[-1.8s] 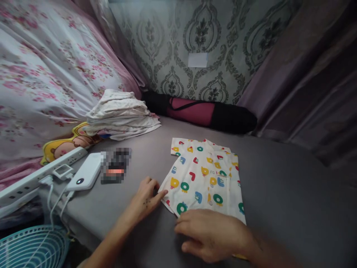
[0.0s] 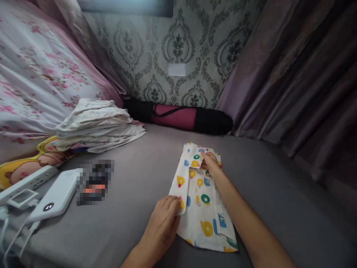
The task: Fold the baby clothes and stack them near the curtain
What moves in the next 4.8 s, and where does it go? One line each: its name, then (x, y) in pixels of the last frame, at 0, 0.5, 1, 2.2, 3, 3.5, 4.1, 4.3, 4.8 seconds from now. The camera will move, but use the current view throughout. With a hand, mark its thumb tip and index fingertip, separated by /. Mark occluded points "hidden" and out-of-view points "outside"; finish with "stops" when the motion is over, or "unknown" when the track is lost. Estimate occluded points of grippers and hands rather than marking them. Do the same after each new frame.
left hand: (176, 214)/(183, 208) (179, 212)/(187, 210) (177, 215)/(185, 202) (163, 221)/(168, 204) (168, 225)/(176, 207) (168, 230)/(179, 223) (172, 208)/(174, 197) (169, 204)/(175, 200) (170, 203)/(183, 200)
right hand: (199, 154)/(202, 152) (204, 159)/(207, 149) (181, 153)/(184, 146) (174, 168)/(177, 158) (196, 223)/(192, 198) (236, 263)/(224, 238) (230, 217)/(228, 221) (232, 223)/(226, 216) (234, 223)/(222, 206)

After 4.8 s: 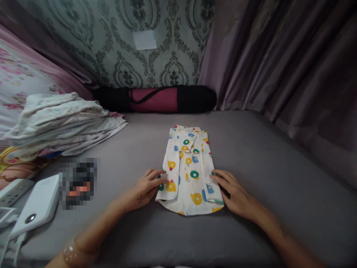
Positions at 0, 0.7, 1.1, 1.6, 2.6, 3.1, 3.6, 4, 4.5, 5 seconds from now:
white baby shirt with colorful letters: (189, 165) (189, 152) (188, 152) (187, 151) (189, 153) (189, 152) (189, 151) (190, 150) (190, 151) (190, 164)
left hand: (159, 186)/(171, 181) (170, 159)/(169, 161) (166, 163)/(166, 154) (172, 172)/(175, 162) (157, 164)/(158, 153) (169, 174)/(171, 165) (169, 169)/(172, 169) (169, 169)/(173, 161) (165, 166)/(178, 158) (163, 173)/(169, 169)
right hand: (220, 189)/(209, 177) (212, 162)/(212, 161) (210, 164)/(207, 153) (197, 170)/(191, 159) (160, 171)/(157, 158) (197, 179)/(190, 167) (215, 174)/(205, 167) (213, 171)/(206, 158) (214, 166)/(204, 157) (219, 180)/(209, 175)

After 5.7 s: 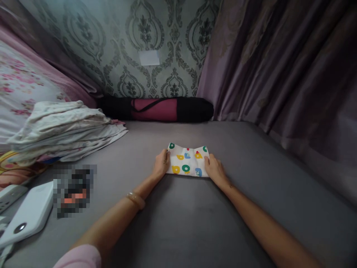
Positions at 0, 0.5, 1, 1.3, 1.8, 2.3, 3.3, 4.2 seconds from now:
left hand: (169, 153)/(169, 155) (170, 154)/(169, 150) (179, 160)/(176, 152) (168, 159)/(168, 152) (165, 158)/(166, 152) (161, 155)/(163, 151) (173, 163)/(173, 154) (164, 171)/(171, 168)
right hand: (206, 158)/(207, 160) (208, 155)/(207, 153) (190, 159)/(192, 151) (186, 157)/(189, 149) (177, 159)/(181, 150) (163, 157)/(167, 148) (195, 165)/(195, 156) (211, 177)/(204, 170)

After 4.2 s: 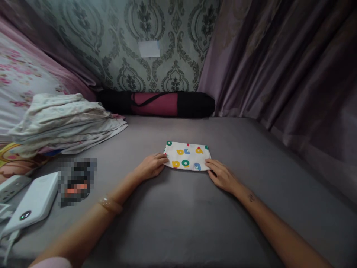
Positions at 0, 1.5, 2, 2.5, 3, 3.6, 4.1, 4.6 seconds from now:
left hand: (163, 165)/(170, 162) (166, 147)/(168, 144) (177, 159)/(178, 151) (163, 153)/(166, 148) (157, 149)/(160, 146) (164, 154)/(163, 155) (169, 155)/(163, 156) (176, 150)/(172, 145)
right hand: (210, 171)/(203, 165) (206, 147)/(205, 142) (190, 158)/(191, 149) (176, 158)/(177, 149) (159, 158)/(163, 149) (199, 158)/(194, 156) (202, 156)/(206, 155) (205, 158)/(208, 153)

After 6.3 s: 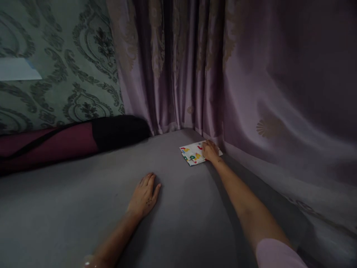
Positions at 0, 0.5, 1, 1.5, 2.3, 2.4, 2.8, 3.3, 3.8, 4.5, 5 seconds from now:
left hand: (160, 185)/(157, 175) (160, 184)/(157, 175) (157, 184)/(156, 178) (133, 184)/(136, 176) unknown
right hand: (204, 147)/(203, 143) (196, 147)/(198, 145) (170, 169)/(172, 162) (136, 194)/(135, 183) (115, 210)/(122, 192) (115, 210)/(123, 193) (114, 211)/(120, 194) (117, 209)/(123, 193) (116, 210)/(122, 194) (94, 215)/(96, 200) (59, 202)/(59, 199)

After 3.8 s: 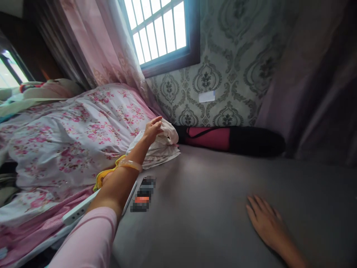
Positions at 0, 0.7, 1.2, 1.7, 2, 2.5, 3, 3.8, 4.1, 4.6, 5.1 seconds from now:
pale pink long-sleeved baby top: (165, 134) (208, 167) (215, 168) (256, 195) (262, 204) (267, 208) (262, 212) (269, 202) (264, 201) (262, 201) (257, 203)
left hand: (162, 124)/(162, 117) (204, 159)/(204, 146) (210, 166)/(205, 150) (237, 175)/(231, 177) (232, 181)/(238, 179) (252, 192)/(255, 187) (258, 187)/(257, 193) (247, 190)/(243, 186) (236, 181)/(236, 184) (234, 176)/(231, 174) (237, 176)/(229, 183)
right hand: (250, 208)/(249, 198) (241, 199)/(238, 189) (233, 176)/(228, 174) (279, 181)/(273, 180) (285, 194)/(281, 195) (292, 194)/(284, 191) (267, 191)/(259, 185) (285, 176)/(282, 179) (290, 178)/(288, 180) (287, 186)/(285, 182) (279, 187)/(273, 185)

